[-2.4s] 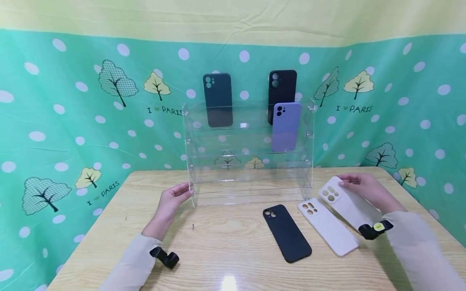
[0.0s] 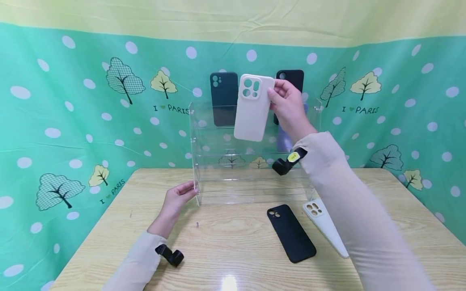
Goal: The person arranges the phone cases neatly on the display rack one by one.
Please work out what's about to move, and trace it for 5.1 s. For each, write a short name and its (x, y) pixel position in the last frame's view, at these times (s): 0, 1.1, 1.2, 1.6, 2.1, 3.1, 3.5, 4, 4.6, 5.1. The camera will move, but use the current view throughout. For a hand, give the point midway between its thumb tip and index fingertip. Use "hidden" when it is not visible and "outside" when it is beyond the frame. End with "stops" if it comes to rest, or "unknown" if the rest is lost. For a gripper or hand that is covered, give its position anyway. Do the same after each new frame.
white phone case: (253, 107) (220, 122) (219, 123) (221, 128) stops
white phone case: (327, 229) (327, 229) (327, 229) (327, 229) (327, 229) (327, 229) (327, 229) (327, 229) (337, 229) (337, 229)
right hand: (266, 84) (227, 101) (225, 103) (228, 107) (231, 114) (251, 132) (290, 176) (315, 201) (318, 206) (317, 207)

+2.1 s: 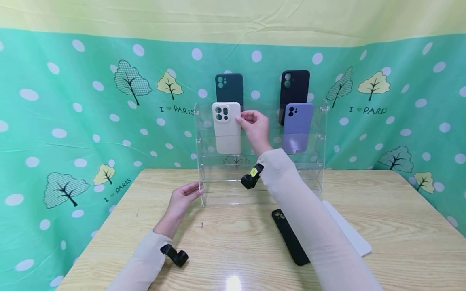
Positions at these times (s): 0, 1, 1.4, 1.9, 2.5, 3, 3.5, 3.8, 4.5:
right hand: (236, 115) (255, 133) (295, 177) (321, 202) (324, 208) (323, 209) (329, 206) (336, 200) (330, 193)

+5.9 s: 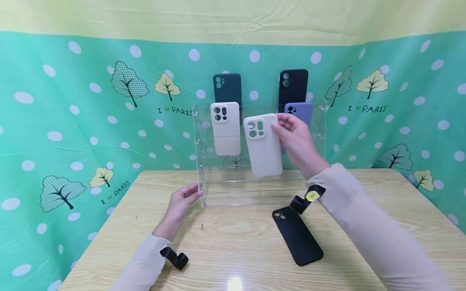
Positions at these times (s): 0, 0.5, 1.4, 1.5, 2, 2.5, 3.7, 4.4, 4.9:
white phone case: (263, 145) (237, 133) (224, 147) (223, 148) (223, 157) stops
right hand: (270, 119) (244, 108) (228, 126) (228, 128) (228, 137) (230, 141) (255, 158) (280, 203) (287, 211)

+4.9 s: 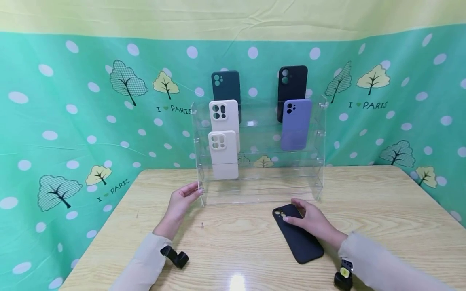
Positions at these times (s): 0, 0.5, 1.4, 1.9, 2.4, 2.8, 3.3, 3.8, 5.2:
black phone case: (298, 234) (295, 237) (292, 236) (292, 237) (290, 210) (300, 170) (302, 138) (299, 140) (294, 156)
right hand: (287, 210) (282, 216) (282, 206) (284, 201) (295, 177) (314, 137) (318, 107) (312, 113) (307, 130)

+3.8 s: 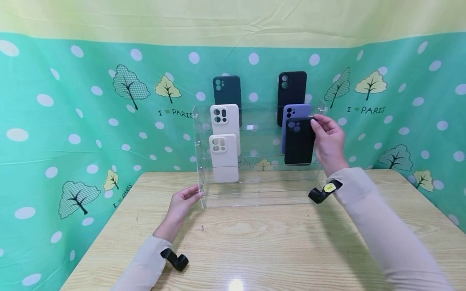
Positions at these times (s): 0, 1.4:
black phone case: (300, 141) (295, 157)
right hand: (311, 116) (307, 134)

